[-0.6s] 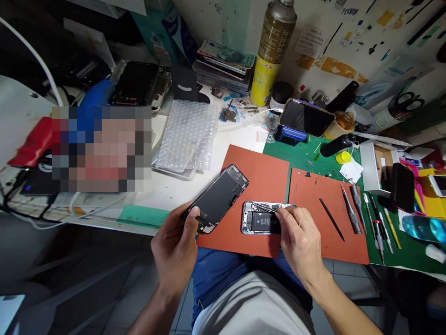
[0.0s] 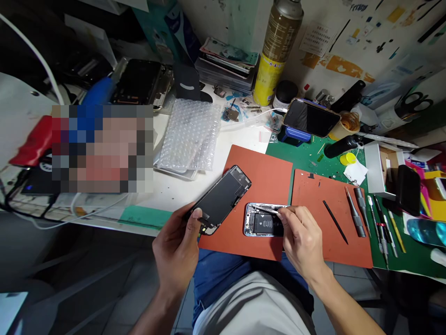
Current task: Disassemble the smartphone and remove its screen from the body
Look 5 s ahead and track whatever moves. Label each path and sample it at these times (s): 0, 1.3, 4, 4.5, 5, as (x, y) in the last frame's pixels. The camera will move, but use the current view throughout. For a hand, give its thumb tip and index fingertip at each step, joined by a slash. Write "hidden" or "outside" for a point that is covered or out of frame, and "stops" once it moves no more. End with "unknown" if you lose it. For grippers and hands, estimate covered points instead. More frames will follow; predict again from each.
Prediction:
metal tweezers: (270, 210) (268, 209) (374, 200) (374, 199) (383, 216)
right hand: (287, 217)/(278, 213) (283, 216)/(273, 209) (375, 209)/(364, 198) (383, 211)/(372, 200) (391, 228)/(384, 222)

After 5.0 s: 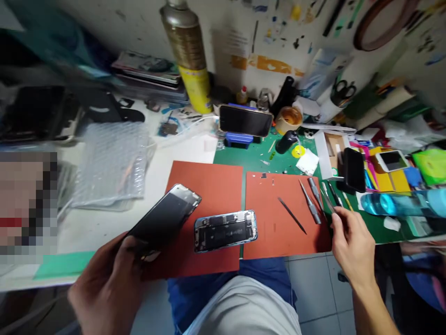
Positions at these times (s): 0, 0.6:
metal tweezers: (328, 203) (304, 209)
right hand: (334, 214)/(330, 208) (310, 221)/(307, 215)

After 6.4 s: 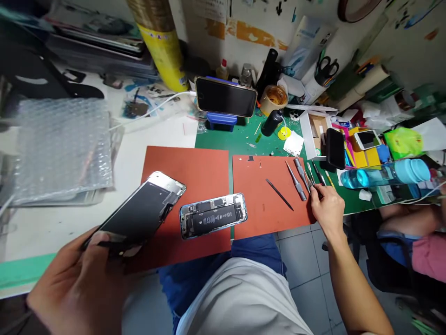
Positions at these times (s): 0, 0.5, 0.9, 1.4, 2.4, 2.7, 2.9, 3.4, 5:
detached black phone screen: (138, 215) (141, 214) (136, 216) (131, 234) (206, 274) (249, 237) (272, 216) (246, 177) (187, 160)
open phone body with exposed battery: (213, 216) (213, 216) (211, 218) (209, 215) (167, 186) (167, 186) (180, 179) (182, 183) (215, 225)
metal tweezers: (311, 178) (313, 187) (313, 187) (313, 187) (313, 187) (313, 187) (313, 187) (313, 187) (322, 184)
left hand: (115, 237)/(109, 226) (112, 238)/(108, 227) (96, 241)/(96, 233) (51, 284)/(77, 257) (179, 265)/(197, 261) (151, 219)/(177, 195) (166, 187)/(197, 183) (186, 179)/(202, 187) (207, 232)/(221, 213)
right hand: (314, 188)/(312, 186) (305, 193)/(305, 189) (236, 232)/(213, 201) (229, 226)/(200, 197) (233, 279)/(220, 248) (257, 259)/(266, 222) (272, 239)/(287, 202) (252, 196)/(259, 164) (322, 192)/(321, 195)

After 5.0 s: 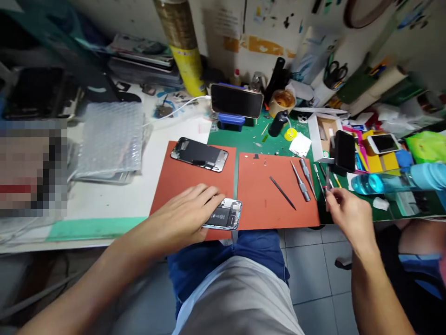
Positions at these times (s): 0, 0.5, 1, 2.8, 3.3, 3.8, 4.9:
open phone body with exposed battery: (217, 213) (218, 215) (216, 217) hidden (218, 216) (218, 217) (217, 228)
metal tweezers: (328, 186) (263, 223) (247, 214) (254, 237) (251, 237) (254, 232) (247, 231)
left hand: (210, 219)/(224, 203) (205, 221)/(220, 208) (202, 224)/(220, 211) unknown
right hand: (327, 194)/(326, 197) (274, 231)/(269, 223) (256, 223)/(249, 218) (265, 247)/(258, 242) (266, 242)/(257, 239) (270, 239)/(260, 233) (253, 240)/(246, 237)

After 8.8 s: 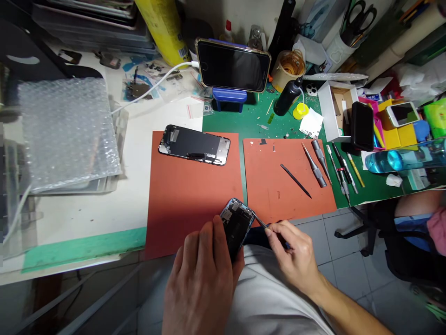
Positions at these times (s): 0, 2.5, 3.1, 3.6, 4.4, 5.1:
open phone body with exposed battery: (233, 230) hidden (226, 212) (220, 215) (243, 243) (239, 247)
metal tweezers: (268, 229) (337, 160) (342, 171) stops
right hand: (271, 232)/(266, 238) (347, 165)/(340, 163) (294, 204)/(298, 179) (244, 230)/(255, 186) (254, 250)/(255, 220) (277, 229)/(270, 215)

